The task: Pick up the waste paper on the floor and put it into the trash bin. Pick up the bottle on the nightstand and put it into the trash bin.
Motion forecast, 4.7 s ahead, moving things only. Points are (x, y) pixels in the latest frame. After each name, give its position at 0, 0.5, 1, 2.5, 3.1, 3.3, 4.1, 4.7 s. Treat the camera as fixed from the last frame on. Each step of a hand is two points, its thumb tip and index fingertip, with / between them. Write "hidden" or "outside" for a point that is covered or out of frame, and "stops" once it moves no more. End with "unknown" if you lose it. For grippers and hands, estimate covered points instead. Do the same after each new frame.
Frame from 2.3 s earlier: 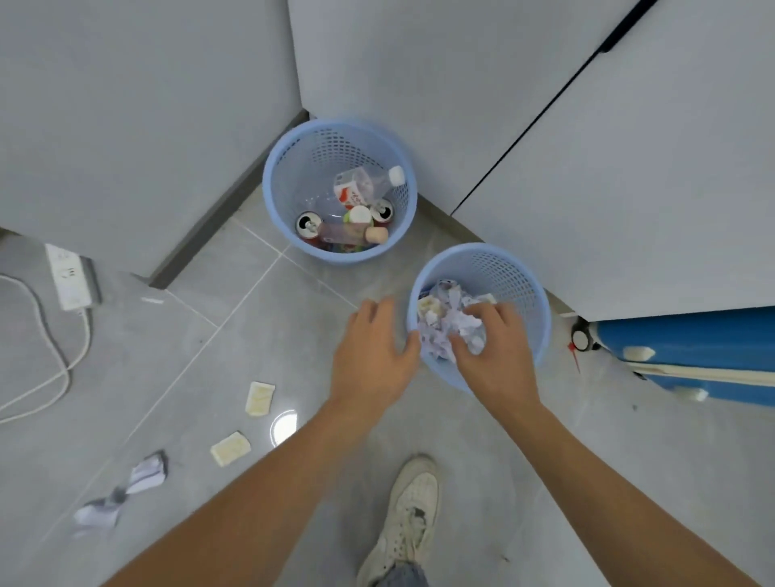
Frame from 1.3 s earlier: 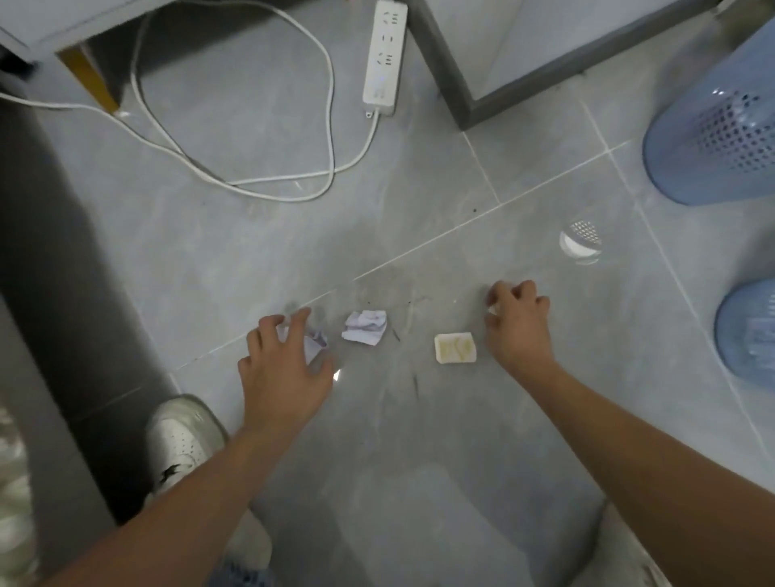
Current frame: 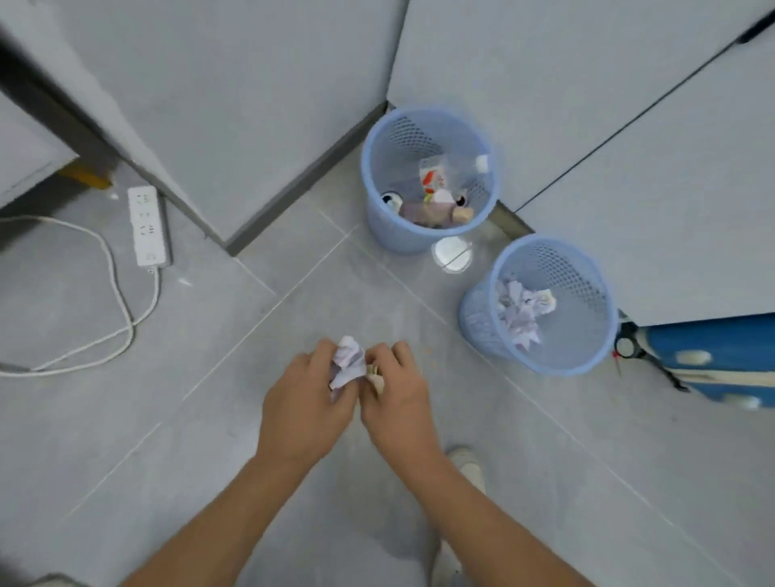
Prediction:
crumpled white paper: (346, 374) (685, 246) hidden hidden hidden hidden hidden hidden
crumpled white paper: (348, 353) (591, 253) hidden hidden hidden hidden hidden hidden
small yellowish paper scrap: (374, 379) (665, 294) hidden hidden hidden hidden hidden hidden
small yellowish paper scrap: (377, 384) (640, 307) hidden hidden hidden hidden hidden hidden
clear bottle with green cap: hidden hidden (509, 234) (509, 234) hidden hidden (432, 68) (412, 168)
clear bottle with white cap: hidden hidden hidden hidden hidden hidden (570, 84) (459, 155)
left hand: (350, 378)/(340, 376) (589, 276)/(576, 254) (586, 273)/(577, 255) unknown
right hand: (369, 382)/(367, 373) (628, 304)/(640, 288) (601, 289)/(602, 275) unknown

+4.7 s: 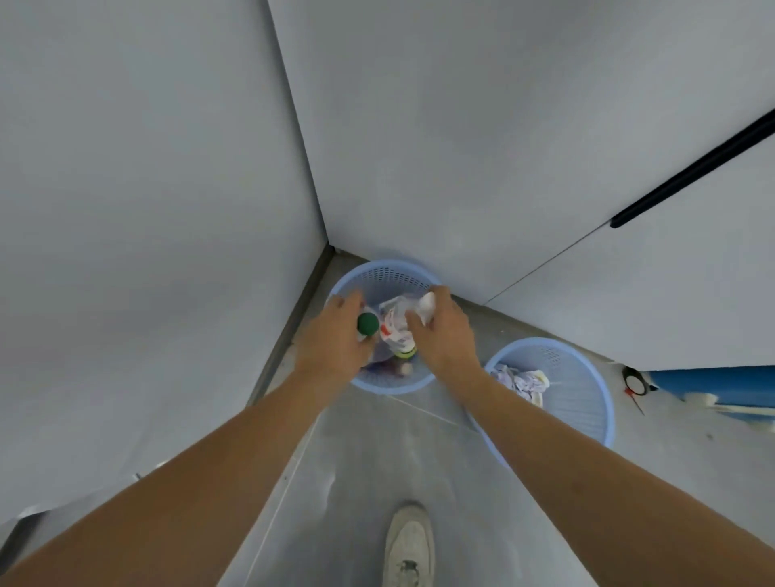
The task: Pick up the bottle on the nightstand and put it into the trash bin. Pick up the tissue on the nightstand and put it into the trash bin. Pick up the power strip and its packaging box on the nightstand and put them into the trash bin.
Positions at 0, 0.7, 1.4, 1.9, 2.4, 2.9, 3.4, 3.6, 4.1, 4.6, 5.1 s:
clear bottle with white cap: (409, 317) (428, 320) stops
white tissue: hidden hidden hidden outside outside hidden outside (671, 507) (625, 472) outside hidden
crumpled white tissue: outside outside outside outside outside hidden outside (701, 518) (636, 465) outside hidden
left hand: (376, 338)/(363, 311) (267, 465)/(266, 428) unknown
right hand: (411, 313)/(426, 296) (355, 450)/(348, 436) unknown

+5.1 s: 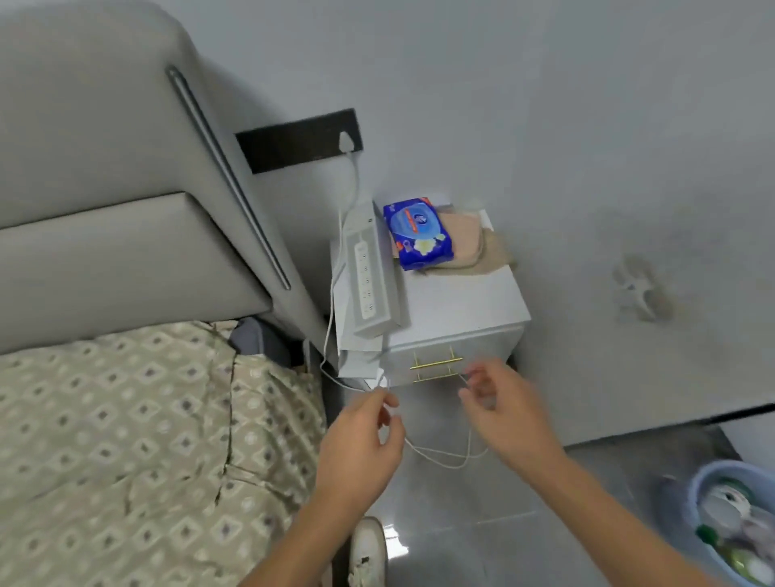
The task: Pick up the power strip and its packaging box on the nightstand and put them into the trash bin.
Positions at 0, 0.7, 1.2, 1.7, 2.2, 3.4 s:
box with power strip picture: (369, 272) (369, 272) (377, 291) (441, 399) outside outside
long plain white box: (354, 336) (346, 301) (347, 317) (362, 429) outside outside
left hand: (398, 417)/(400, 407) (389, 350)/(342, 309) (356, 358)/(316, 326) (363, 524)/(324, 457) outside outside
right hand: (462, 397)/(463, 380) (362, 287)/(392, 270) (372, 297)/(395, 278) (451, 432)/(475, 384) outside outside

